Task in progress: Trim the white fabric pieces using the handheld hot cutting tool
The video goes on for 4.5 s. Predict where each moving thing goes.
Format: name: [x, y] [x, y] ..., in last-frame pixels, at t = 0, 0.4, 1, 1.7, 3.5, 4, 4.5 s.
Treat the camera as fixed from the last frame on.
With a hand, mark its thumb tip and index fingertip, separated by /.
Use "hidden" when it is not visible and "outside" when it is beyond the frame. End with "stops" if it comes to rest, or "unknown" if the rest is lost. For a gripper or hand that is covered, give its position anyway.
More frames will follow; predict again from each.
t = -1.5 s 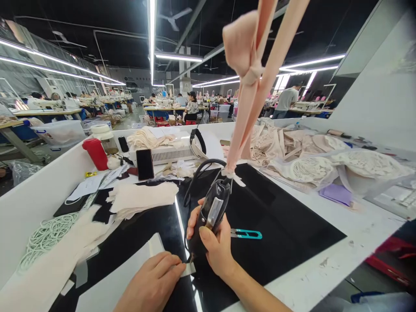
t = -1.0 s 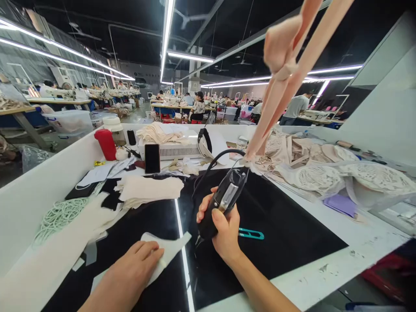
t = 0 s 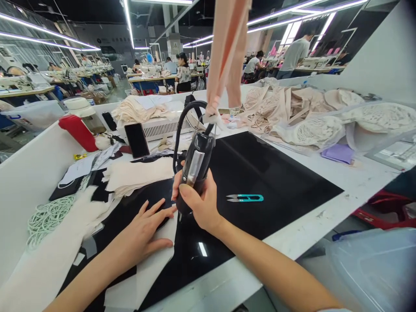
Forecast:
black handheld hot cutter: [196, 168] [181, 171] [181, 172] [185, 180] hidden [195, 192] [207, 200]
white fabric piece: [151, 267] [146, 268] [146, 272] [146, 274] [166, 233] [148, 261] [154, 261]
left hand: [170, 240]/[176, 213] [166, 240]/[169, 222] [166, 242]/[173, 219] [166, 244]/[173, 215] [167, 253]/[167, 254] [134, 242]/[157, 235] [152, 228]/[168, 224]
right hand: [176, 185]/[184, 178] [158, 187]/[173, 176] [160, 188]/[172, 178] [160, 206]/[171, 187] unknown

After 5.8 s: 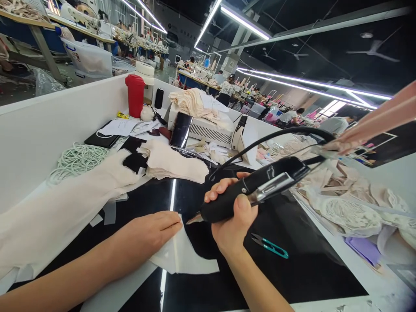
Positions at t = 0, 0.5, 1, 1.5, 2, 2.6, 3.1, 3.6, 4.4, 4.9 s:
black handheld hot cutter: [255, 189] [248, 186] [254, 190] [256, 196] [272, 203] [269, 207] [265, 208] [276, 218] [342, 259] [341, 250]
white fabric piece: [164, 260] [162, 259] [162, 259] [162, 259] [163, 263] [163, 265] [162, 266] [163, 268] [140, 245] [142, 244]
left hand: [164, 229]/[184, 230] [162, 228]/[184, 227] [164, 230]/[182, 230] [162, 228]/[183, 231] [171, 234]/[187, 238] [163, 240]/[183, 245] [164, 240]/[185, 245] [165, 242]/[186, 246] [178, 266]/[196, 265] [177, 268]/[196, 266]
right hand: [238, 191]/[239, 178] [231, 190]/[233, 177] [233, 193]/[237, 180] [234, 200]/[237, 185] [246, 205]/[247, 188] [241, 211]/[242, 191] [237, 210]/[238, 193] [244, 222]/[245, 199] [290, 264]/[287, 228] [284, 255]/[279, 218]

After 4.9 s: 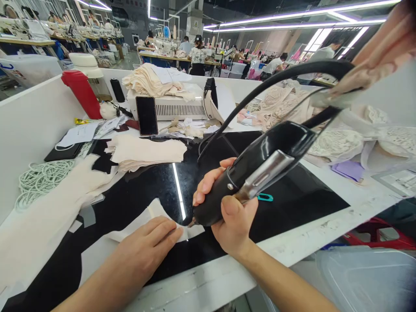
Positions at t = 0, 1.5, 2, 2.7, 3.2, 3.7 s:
black handheld hot cutter: [254, 175] [201, 171] [240, 163] [288, 153] stops
white fabric piece: [127, 234] [117, 243] [111, 246] [148, 246] [155, 249] [162, 247]
left hand: [167, 243]/[185, 235] [167, 237]/[181, 232] [175, 224]/[172, 222] [158, 216]/[168, 214] [171, 218]/[178, 200] [178, 216]/[181, 204]
right hand: [221, 199]/[225, 168] [187, 180]/[197, 163] unknown

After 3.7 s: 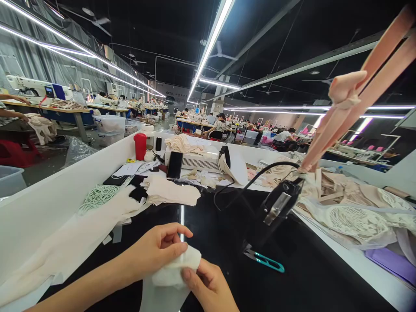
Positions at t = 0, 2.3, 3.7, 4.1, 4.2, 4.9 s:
white fabric piece: hidden hidden [100, 231] [102, 210] [103, 211] [139, 253]
left hand: [190, 248]/[192, 241] [124, 192]/[126, 192] [121, 207]/[120, 202] [116, 187]/[115, 185] [117, 187]/[119, 189] [162, 212]/[152, 226]

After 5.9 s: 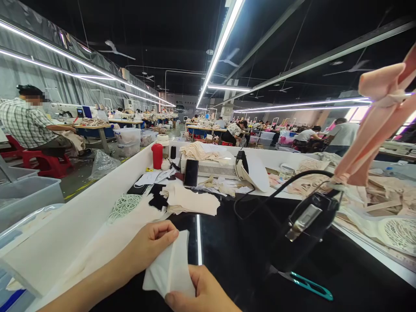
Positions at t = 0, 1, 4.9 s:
white fabric piece: [169, 270] [175, 249] [181, 248]
left hand: [184, 230]/[174, 245] [197, 279]/[205, 275] [198, 270]/[207, 278]
right hand: [168, 303]/[173, 300] [216, 250]/[202, 245] [360, 283]/[390, 280]

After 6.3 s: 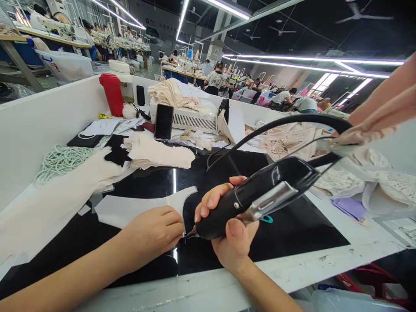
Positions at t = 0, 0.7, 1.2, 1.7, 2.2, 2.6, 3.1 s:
left hand: [182, 232]/[179, 239] [176, 232]/[178, 239] [172, 235]/[184, 237] stops
right hand: [229, 220]/[236, 183] [222, 218]/[230, 184] [222, 217]/[230, 185] [221, 216]/[231, 184] [221, 216]/[230, 184] [220, 215]/[230, 183] [226, 207]/[234, 179]

